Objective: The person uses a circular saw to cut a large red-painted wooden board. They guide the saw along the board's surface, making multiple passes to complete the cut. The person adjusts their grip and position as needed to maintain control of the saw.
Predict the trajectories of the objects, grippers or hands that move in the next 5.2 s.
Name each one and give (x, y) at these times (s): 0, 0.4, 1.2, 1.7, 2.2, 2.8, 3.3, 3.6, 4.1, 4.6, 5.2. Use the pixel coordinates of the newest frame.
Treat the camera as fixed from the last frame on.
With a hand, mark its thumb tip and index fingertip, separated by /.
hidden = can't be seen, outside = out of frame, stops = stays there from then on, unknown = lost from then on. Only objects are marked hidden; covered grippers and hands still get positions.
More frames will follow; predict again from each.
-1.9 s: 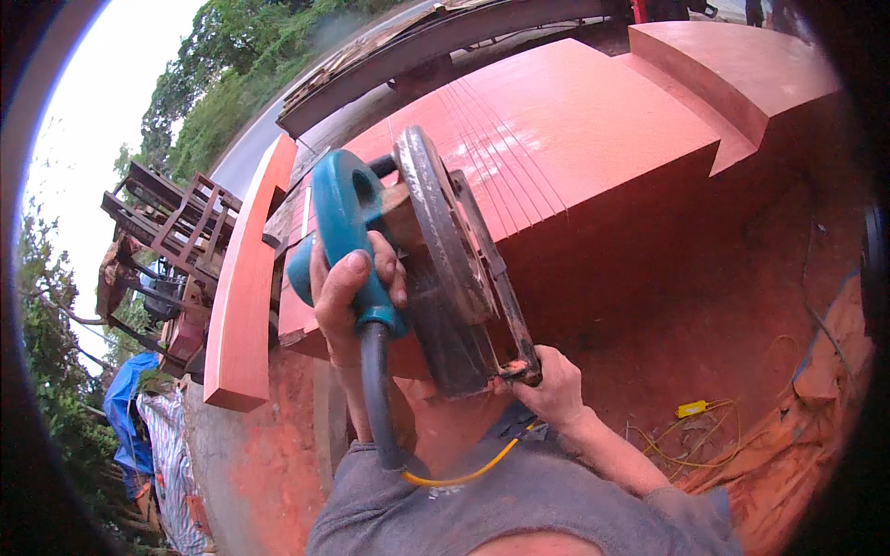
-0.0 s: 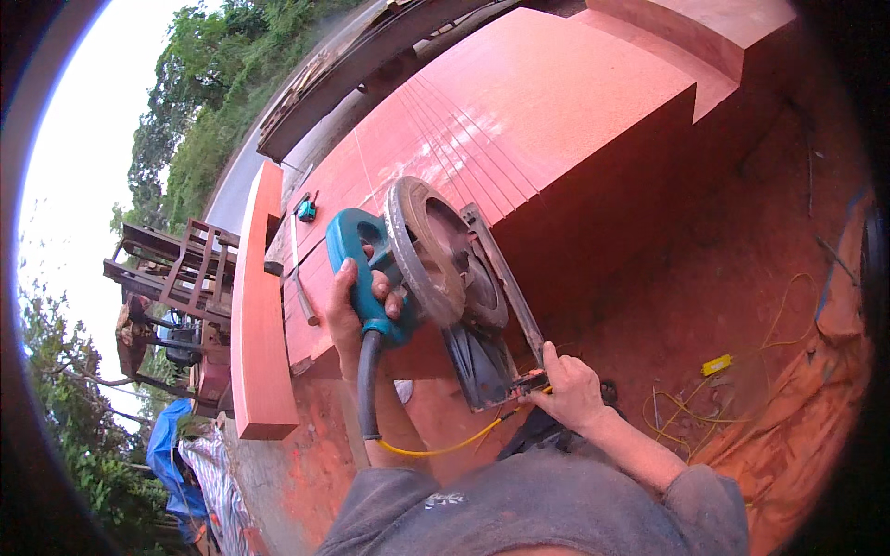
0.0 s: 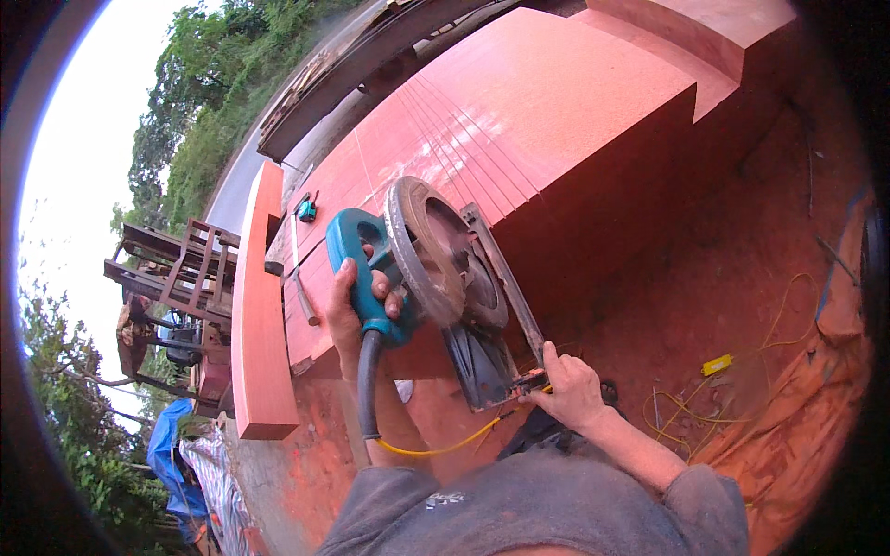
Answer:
teal circular saw with yellow cord: (428, 288) (426, 276) (419, 253) (416, 244) (412, 228) (406, 216) (399, 200) (398, 193) (392, 180) (388, 169) (386, 154)
left hand: (339, 259)/(364, 245) (340, 251)/(363, 239) (344, 226)/(366, 219) (350, 213)/(369, 209) (349, 195)/(369, 196) (346, 178)/(365, 179) (343, 166)/(358, 168) (341, 158)/(356, 161) (338, 146)/(352, 150) (342, 134)/(354, 139) (340, 122)/(351, 128)
right hand: (524, 398)/(549, 341) (522, 386)/(545, 334) (515, 363)/(538, 309) (512, 349)/(533, 297) (507, 336)/(529, 283) (499, 316)/(520, 266) (489, 297)/(511, 245) (481, 287)/(505, 237) (473, 273)/(497, 222) (468, 257)/(491, 208) (458, 234)/(477, 188)

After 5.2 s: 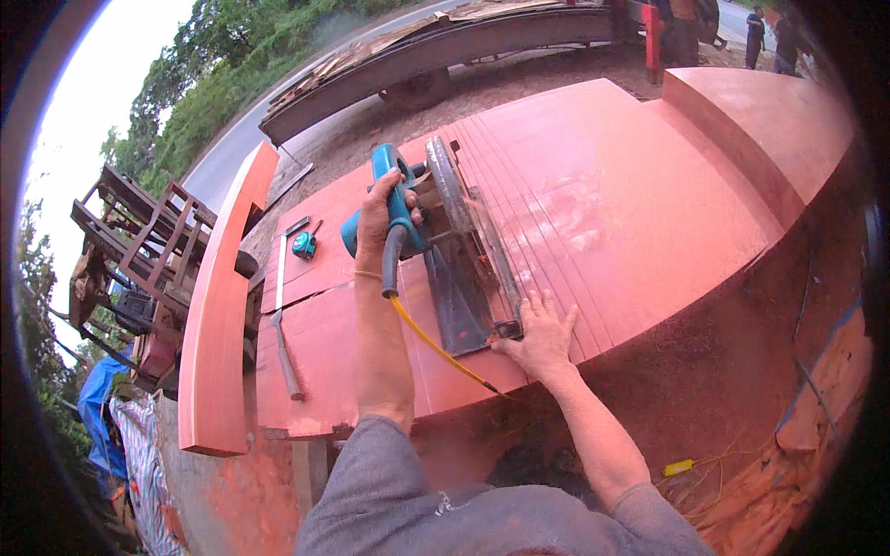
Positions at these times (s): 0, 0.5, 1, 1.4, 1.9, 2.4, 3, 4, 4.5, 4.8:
teal circular saw with yellow cord: (438, 229) (432, 212) (432, 199) (428, 186) (426, 178) (420, 163) (414, 149) (408, 129) (407, 120) (407, 118)
left hand: (392, 168)/(402, 177) (390, 155)/(399, 165) (387, 141)/(396, 152) (391, 131)/(397, 142) (389, 122)/(395, 133) (389, 111)/(396, 121) (388, 97)/(394, 107) (386, 84)/(391, 93) (386, 78)/(390, 87) (386, 76)/(392, 85)
right hand: (495, 346)/(528, 295) (489, 328)/(521, 278) (483, 308)/(514, 262) (480, 292)/(511, 248) (476, 278)/(505, 237) (472, 259)/(499, 221) (465, 233)/(490, 197) (451, 201)/(473, 172) (447, 188)/(470, 160) (447, 186)/(470, 160)

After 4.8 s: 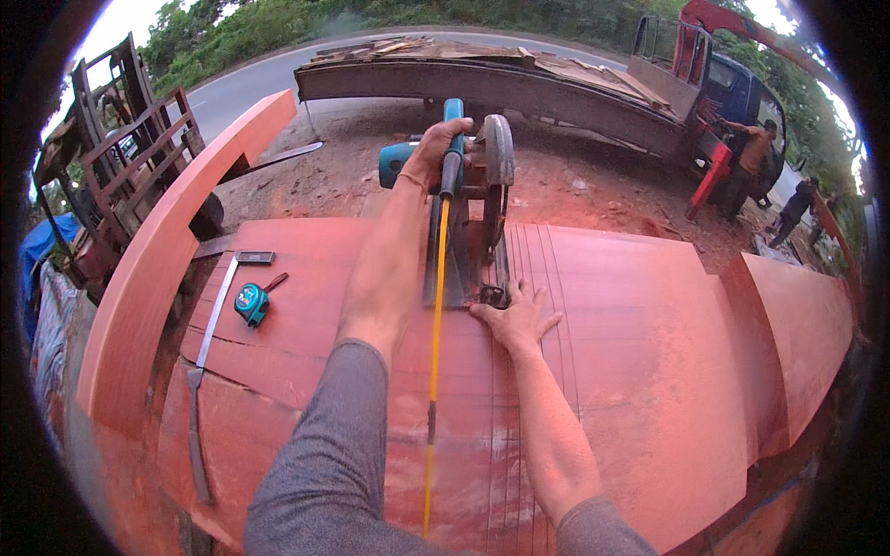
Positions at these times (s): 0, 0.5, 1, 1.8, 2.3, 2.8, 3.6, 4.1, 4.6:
teal circular saw with yellow cord: (463, 192) (460, 192) (459, 191) (445, 188) (418, 265) (428, 447) outside outside hidden
left hand: (467, 117)/(467, 131) (467, 119)/(466, 131) (467, 122)/(462, 128) (468, 172)/(441, 125) (434, 309)/(416, 230) outside/(445, 507) unknown
right hand: (470, 311)/(511, 282) (471, 311)/(514, 281) (472, 313)/(524, 287) (470, 321)/(513, 292) (453, 409)/(494, 371) (454, 500)/(491, 489) outside outside unknown

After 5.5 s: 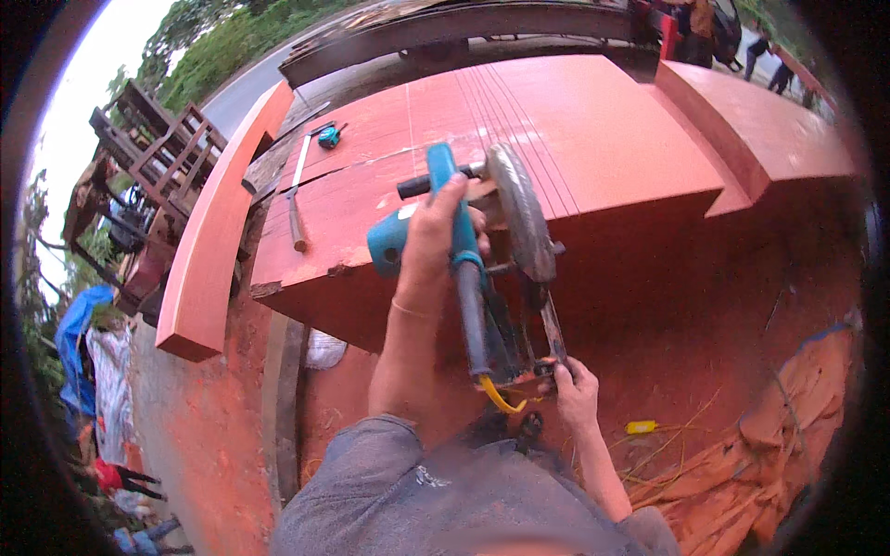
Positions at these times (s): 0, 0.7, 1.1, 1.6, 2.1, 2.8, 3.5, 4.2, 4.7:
teal circular saw with yellow cord: (477, 247) (470, 257) (464, 257) (456, 258) (457, 250) (457, 240) (458, 223) (450, 207) (446, 189)
left hand: (458, 175)/(468, 191) (411, 170)/(433, 188) (403, 177)/(430, 190) (393, 186)/(421, 195) (397, 172)/(421, 187) (401, 166)/(422, 182) (408, 148)/(422, 167) (414, 134)/(424, 154) (416, 119)/(425, 138)
right hand: (560, 363)/(548, 359) (531, 375)/(535, 347) (524, 377)/(526, 354) (521, 378)/(523, 356) (523, 365)/(527, 343) (521, 363)/(525, 340) (524, 339)/(524, 317) (527, 320)/(528, 297) (525, 299)/(525, 276)

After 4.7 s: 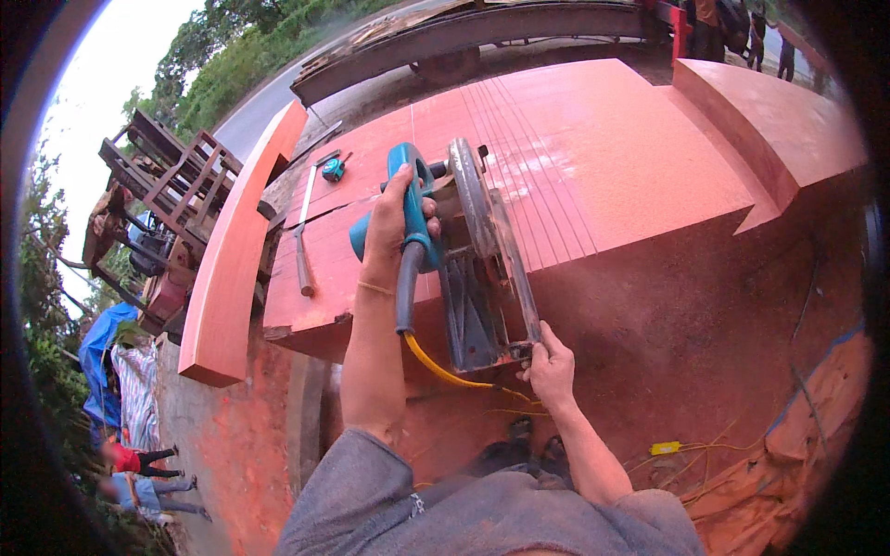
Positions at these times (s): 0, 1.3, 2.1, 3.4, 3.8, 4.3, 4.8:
teal circular saw with yellow cord: (448, 238) (434, 184) (437, 168) (433, 129) (433, 119) (431, 113) (429, 105)
left hand: (405, 166)/(418, 184) (407, 121)/(421, 138) (404, 103)/(414, 119) (404, 75)/(414, 88) (407, 67)/(413, 80) (408, 61)/(411, 73) (406, 56)/(411, 69)
right hand: (539, 346)/(539, 320) (505, 304)/(535, 268) (486, 279)/(524, 238) (472, 223)/(504, 191) (469, 208)/(501, 177) (469, 194)/(499, 165) (465, 182)/(494, 154)

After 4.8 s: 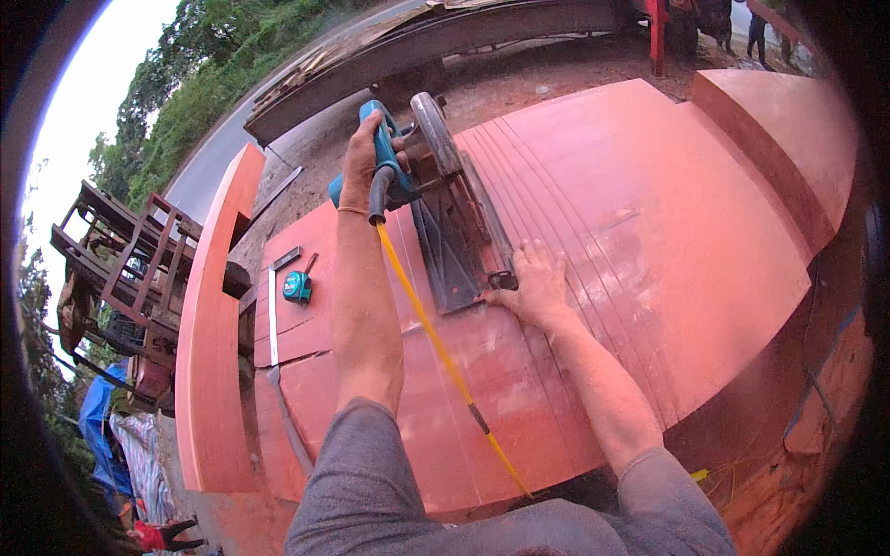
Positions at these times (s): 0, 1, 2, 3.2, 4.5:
teal circular saw with yellow cord: (420, 189) (414, 163) (411, 137) (404, 132) (233, 289)
left hand: (374, 110)/(384, 128) (367, 91)/(379, 108) (369, 73)/(378, 87) (372, 71)/(379, 81) (143, 478)/(101, 297)
right hand: (487, 301)/(520, 249) (469, 258)/(500, 216) (461, 223)/(484, 188) (459, 212)/(483, 174) (435, 373)/(449, 289)

